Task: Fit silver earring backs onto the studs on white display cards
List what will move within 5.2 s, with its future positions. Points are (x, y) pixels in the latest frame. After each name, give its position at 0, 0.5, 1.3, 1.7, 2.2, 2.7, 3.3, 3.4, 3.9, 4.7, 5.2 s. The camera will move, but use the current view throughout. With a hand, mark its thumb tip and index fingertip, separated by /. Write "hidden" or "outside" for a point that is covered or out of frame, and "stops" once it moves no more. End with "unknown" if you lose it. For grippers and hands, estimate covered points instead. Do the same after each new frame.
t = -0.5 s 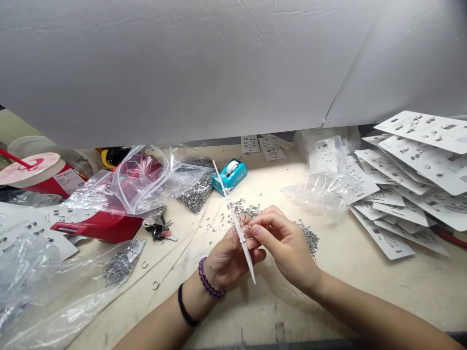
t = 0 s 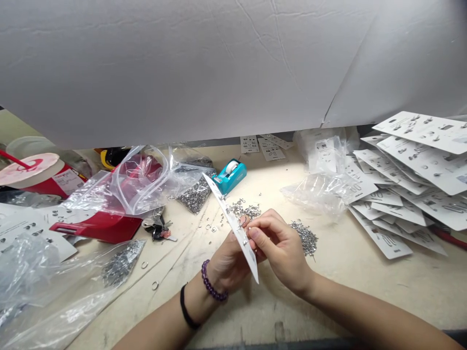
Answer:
white earring display card: (233, 227) (251, 231) (224, 190) (228, 188) (229, 187) (231, 188) (230, 195) (231, 197) (235, 199) (253, 217) (257, 216)
left hand: (256, 241)/(246, 228) (260, 241)/(257, 230) (231, 210)/(230, 211) (230, 204)/(231, 202) (229, 205)/(232, 198) (232, 206)/(233, 200) (239, 215)/(237, 207) (240, 216)/(238, 208) (246, 221)/(243, 211) (258, 231)/(257, 226) (260, 234)/(258, 236)
right hand: (250, 230)/(246, 232) (258, 237)/(256, 241) (298, 231)/(296, 233) (291, 226)/(284, 229) unknown

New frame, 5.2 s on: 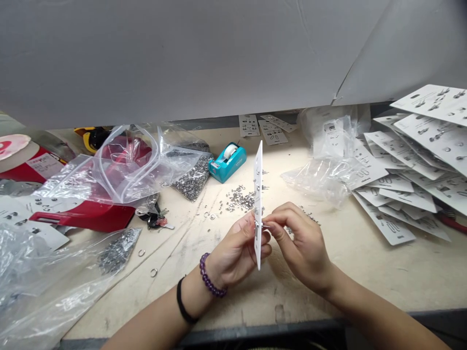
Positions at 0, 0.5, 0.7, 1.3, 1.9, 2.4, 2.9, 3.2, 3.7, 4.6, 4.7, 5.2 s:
white earring display card: (258, 204) (258, 208) (259, 209) (265, 210) (261, 216) (273, 217) (274, 243) (258, 250) (257, 259) (262, 266) stops
left hand: (262, 223)/(259, 225) (261, 222)/(261, 223) (263, 223)/(264, 220) (268, 227)/(267, 222) (270, 231)/(268, 224) (249, 207)/(248, 191) (260, 210)/(267, 210) (261, 215)/(262, 212) (265, 226)/(268, 216) (266, 229)/(265, 221) stops
right hand: (270, 223)/(263, 226) (271, 225)/(264, 227) (271, 225)/(265, 228) (274, 228)/(265, 228) (272, 231)/(266, 234) (288, 223)/(286, 228) (283, 229)/(278, 228) (287, 224)/(280, 231) (277, 227)/(272, 232) (274, 234)/(267, 237) stops

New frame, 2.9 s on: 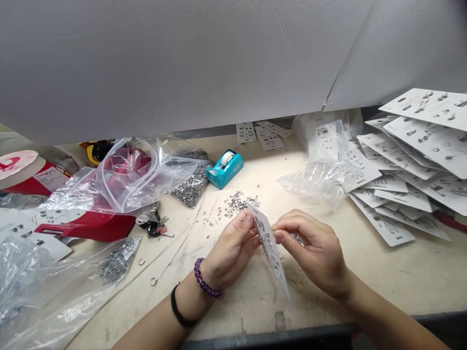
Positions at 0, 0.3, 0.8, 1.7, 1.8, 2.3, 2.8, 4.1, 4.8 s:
white earring display card: (269, 249) (254, 256) (253, 264) (259, 272) (258, 272) (260, 272) (261, 272) (262, 274) (259, 276)
left hand: (255, 217)/(262, 216) (257, 222)/(258, 219) (260, 233)/(264, 223) (261, 236)/(261, 228) (261, 235)/(261, 230) (262, 234)/(261, 228) (263, 241)/(259, 231) (265, 242)/(259, 234) (267, 246)/(261, 234)
right hand: (277, 235)/(272, 235) (281, 230)/(274, 237) (271, 234)/(267, 238) (269, 240)/(263, 243) (269, 239)/(263, 244) (268, 238)/(262, 245) (265, 241)/(260, 243) (265, 241)/(263, 248) (266, 241)/(264, 250)

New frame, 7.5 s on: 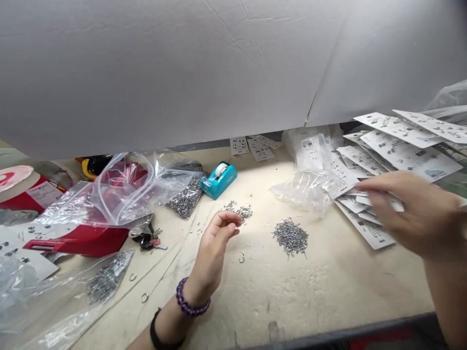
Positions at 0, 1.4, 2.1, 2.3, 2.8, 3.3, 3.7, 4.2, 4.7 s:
white earring display card: (260, 150) (248, 158) (239, 204) (240, 206) (241, 208) (241, 209) (248, 211) (249, 215) (253, 220)
silver dangling stud earring: hidden hidden hidden hidden hidden hidden (285, 215) (269, 230) (267, 232)
left hand: (233, 223)/(237, 220) (233, 220)/(246, 214) (240, 217)/(240, 207) (239, 217)/(238, 207) (240, 219)/(238, 206) (239, 219)/(239, 208) (247, 225)/(246, 212) (256, 234)/(249, 215) (258, 241)/(251, 220)
right hand: (352, 195)/(340, 193) (270, 166)/(260, 167) (295, 215)/(288, 217) unknown

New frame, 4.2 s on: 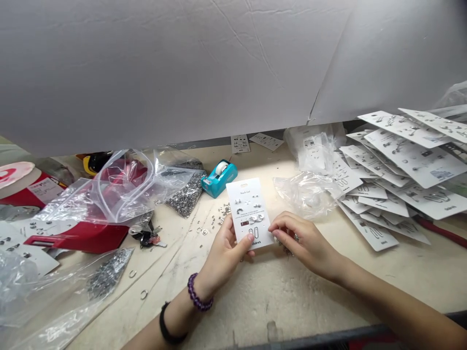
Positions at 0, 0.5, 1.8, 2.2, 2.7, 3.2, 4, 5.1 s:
white earring display card: (250, 214) (253, 219) (237, 217) (239, 216) (242, 215) (252, 214) (263, 218) (258, 212)
silver dangling stud earring: (269, 229) (268, 231) (251, 236) (252, 236) (254, 236) (263, 237) hidden (272, 227)
left hand: (257, 233)/(249, 214) (258, 240)/(251, 219) (246, 233)/(237, 214) (248, 231)/(237, 213) (248, 229)/(239, 215) (252, 232)/(247, 213) (265, 248)/(267, 217) (249, 225)/(248, 212)
right hand: (276, 230)/(271, 234) (274, 230)/(271, 234) (287, 215)/(282, 218) (290, 219)/(288, 225) (293, 213)/(291, 218) (293, 220)/(290, 221) (265, 242)/(267, 240) (276, 226)/(279, 233)

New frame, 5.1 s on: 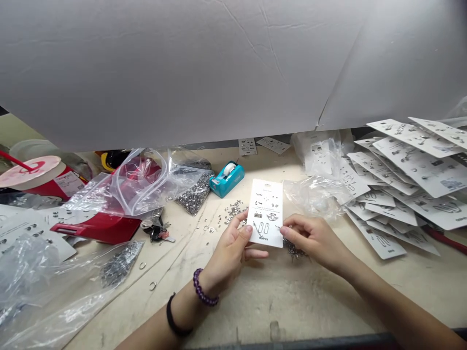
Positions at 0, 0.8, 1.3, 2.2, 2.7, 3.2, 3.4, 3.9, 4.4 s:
white earring display card: (265, 213) (242, 199) (237, 203) (237, 210) (235, 220) (244, 232) (239, 232) (245, 234) (244, 239)
silver dangling stud earring: (278, 227) (255, 225) hidden hidden hidden hidden hidden hidden hidden
left hand: (256, 224)/(254, 212) (238, 210)/(234, 204) (236, 212)/(236, 203) (241, 220)/(239, 210) (242, 226)/(240, 215) (246, 232)/(245, 224) (244, 232)/(244, 222) (249, 235)/(244, 227) (248, 236)/(248, 233)
right hand: (282, 227)/(285, 234) (279, 217)/(275, 223) (261, 195)/(258, 197) (253, 200)/(251, 204) (248, 222)/(247, 227) (251, 230)/(250, 239) (252, 231)/(251, 239) (254, 235)/(254, 241) (253, 235)/(253, 245)

